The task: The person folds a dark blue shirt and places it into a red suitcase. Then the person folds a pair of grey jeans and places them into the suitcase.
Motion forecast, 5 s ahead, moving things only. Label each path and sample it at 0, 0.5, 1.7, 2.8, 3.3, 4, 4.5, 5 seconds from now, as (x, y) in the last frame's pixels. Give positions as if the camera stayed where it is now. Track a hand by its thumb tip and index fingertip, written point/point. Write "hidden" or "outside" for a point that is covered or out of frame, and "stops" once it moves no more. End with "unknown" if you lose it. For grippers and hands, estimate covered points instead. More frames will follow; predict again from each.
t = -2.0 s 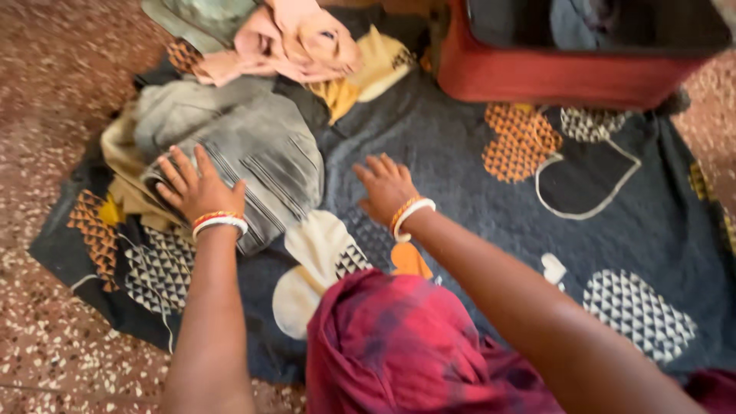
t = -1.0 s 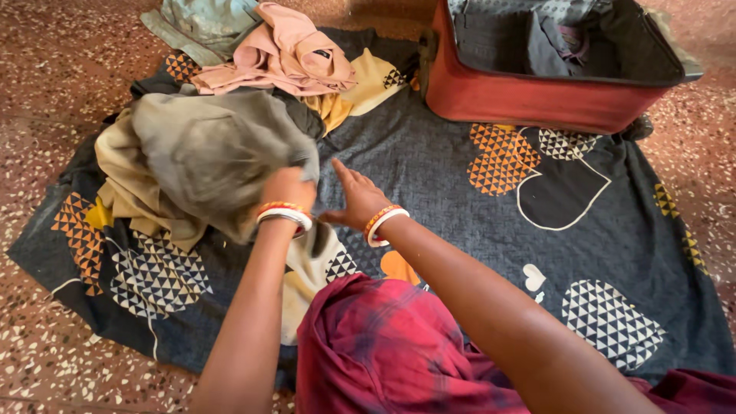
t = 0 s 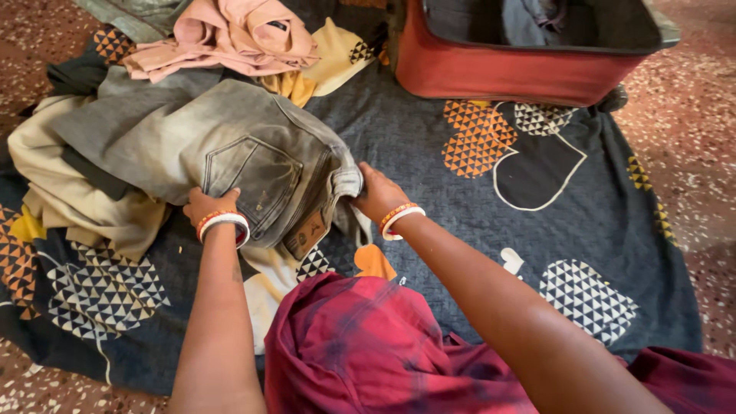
grey jeans: (236, 155) (272, 168) (657, 230) (449, 230) (474, 254) (497, 246) (450, 249) (464, 249)
left hand: (237, 191)/(197, 192) (256, 162)/(238, 157) outside (504, 276)/(496, 223) (482, 224)/(476, 214) (413, 204)/(405, 188) (421, 260)/(394, 238) (427, 283)/(419, 259)
right hand: (348, 199)/(356, 160) (387, 195)/(378, 169) outside (563, 226)/(556, 219) (584, 271)/(575, 246) (667, 234)/(648, 235) (586, 265)/(585, 255) (609, 250)/(606, 244)

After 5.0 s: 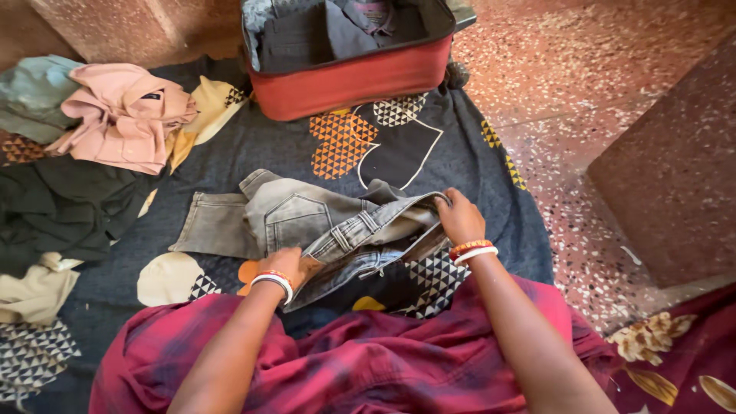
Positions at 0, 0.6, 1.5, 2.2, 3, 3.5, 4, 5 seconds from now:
grey jeans: (328, 230) (325, 227) (313, 230) (323, 221) (307, 231) (326, 216) (293, 158) (275, 200)
left hand: (304, 267)/(298, 248) (311, 252)/(300, 244) (303, 261)/(270, 255) (279, 263)/(275, 262) (246, 195)/(231, 187) (207, 157)/(204, 166) outside (112, 35)/(104, 35)
right hand: (438, 198)/(443, 195) (436, 213)/(441, 208) (436, 183)/(442, 187) (453, 168)/(457, 174) (426, 286)/(414, 208) (456, 204)/(463, 185) (500, 37)/(470, 25) (416, 158)/(413, 136)

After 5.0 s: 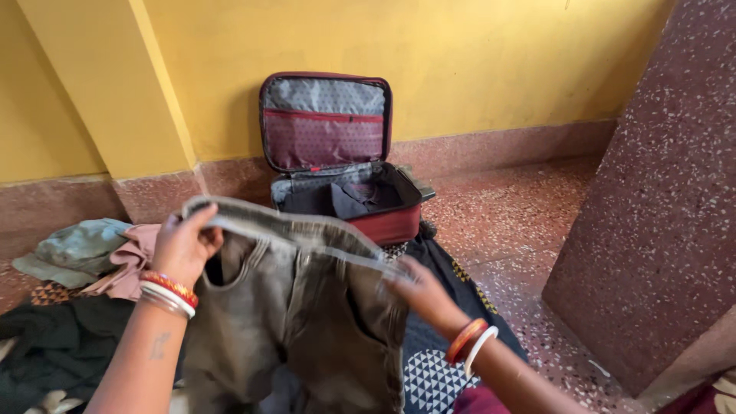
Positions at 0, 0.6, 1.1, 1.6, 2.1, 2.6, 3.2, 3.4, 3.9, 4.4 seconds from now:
grey jeans: (293, 310) (349, 285) (368, 315) (364, 304) (367, 301) (358, 302) (362, 310) stops
left hand: (208, 211)/(202, 211) (312, 173)/(305, 168) (365, 293)/(362, 285) (373, 335)/(364, 311) (393, 340)/(380, 313) (339, 337)/(323, 330) (337, 315)/(325, 303) (378, 328)/(371, 304) (381, 324)/(371, 301) (384, 318)/(375, 297)
right hand: (388, 279)/(386, 265) (440, 276)/(443, 267) (426, 310)/(434, 302) (407, 321)/(409, 304) (457, 301)/(469, 287) (460, 298)/(470, 288) (461, 305)/(468, 300) (428, 300)/(436, 292) (430, 295)/(443, 286) (447, 289)/(441, 278)

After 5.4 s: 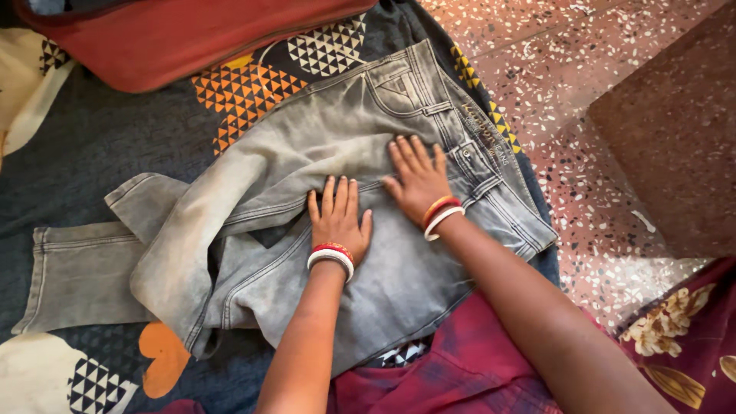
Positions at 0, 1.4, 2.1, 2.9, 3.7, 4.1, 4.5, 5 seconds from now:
grey jeans: (328, 207) (313, 219) (321, 217) (325, 216) (311, 225) (307, 226) (304, 219) (306, 231)
left hand: (369, 212)/(351, 180) (128, 199)/(132, 198) (248, 224)/(224, 184) (210, 234)/(211, 221) (212, 310)/(220, 277) (197, 287)/(196, 270) (105, 290)/(115, 275) (241, 304)/(209, 268)
right hand: (385, 180)/(395, 143) (374, 184)/(379, 153) (374, 180)/(379, 151) (371, 186)/(380, 154) (338, 298)/(348, 252) (315, 324)/(321, 295) (341, 260)/(350, 254) (341, 263)/(347, 254)

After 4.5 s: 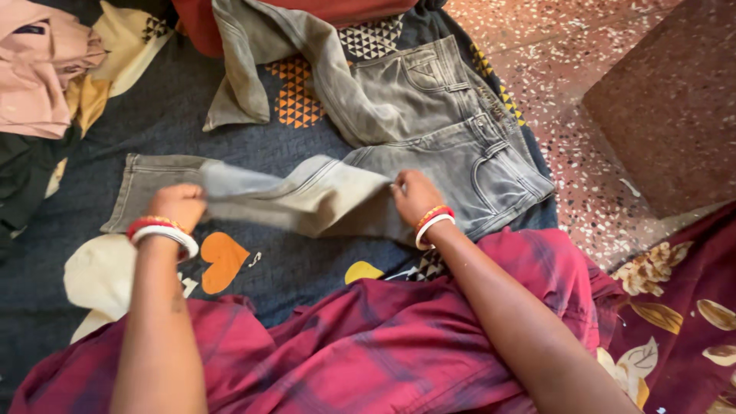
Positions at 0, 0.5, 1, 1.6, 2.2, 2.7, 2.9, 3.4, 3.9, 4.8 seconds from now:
grey jeans: (362, 161) (368, 161) (371, 165) (365, 166) (387, 151) (385, 149) (379, 147) (382, 146) (382, 153) (377, 154)
left hand: (201, 208)/(208, 199) (318, 208)/(295, 180) (274, 225)/(253, 218) (416, 180)/(408, 144) (418, 170)/(410, 137) stops
right hand: (392, 190)/(398, 188) (391, 195)/(395, 190) (408, 179)/(423, 157) (433, 189)/(428, 159) (490, 150)/(491, 122) (468, 113)/(486, 116) (478, 106)/(495, 108) (434, 128)/(438, 99) (456, 124)/(455, 100) (470, 91)/(466, 77)

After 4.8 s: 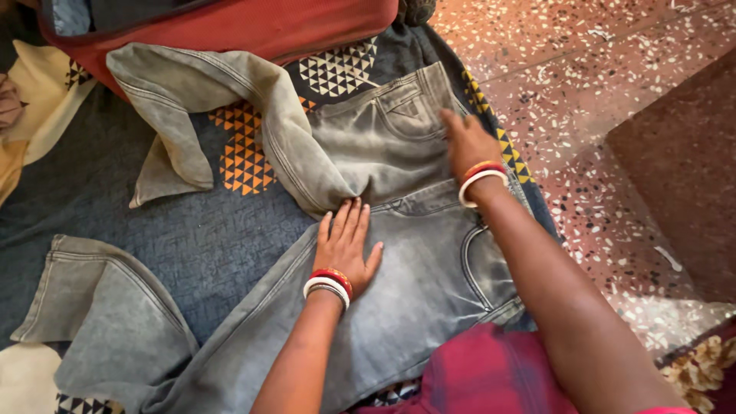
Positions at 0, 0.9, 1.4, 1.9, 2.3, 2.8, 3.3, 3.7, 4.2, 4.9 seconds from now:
left hand: (381, 242)/(365, 201) (300, 128)/(272, 114) (239, 121)/(233, 120) (257, 179)/(249, 147) (291, 154)/(276, 134) (262, 110)/(259, 104) (329, 183)/(308, 154) (327, 182)/(306, 155) (328, 183)/(305, 155) (323, 180)/(297, 156)
right hand: (452, 134)/(447, 114) (390, 170)/(389, 144) (392, 170)/(389, 143) (396, 169)/(392, 142) (395, 169)/(391, 142) (392, 170)/(396, 139) (391, 171)/(397, 139) (428, 123)/(450, 91) (427, 94)/(424, 77) (334, 188)/(328, 155)

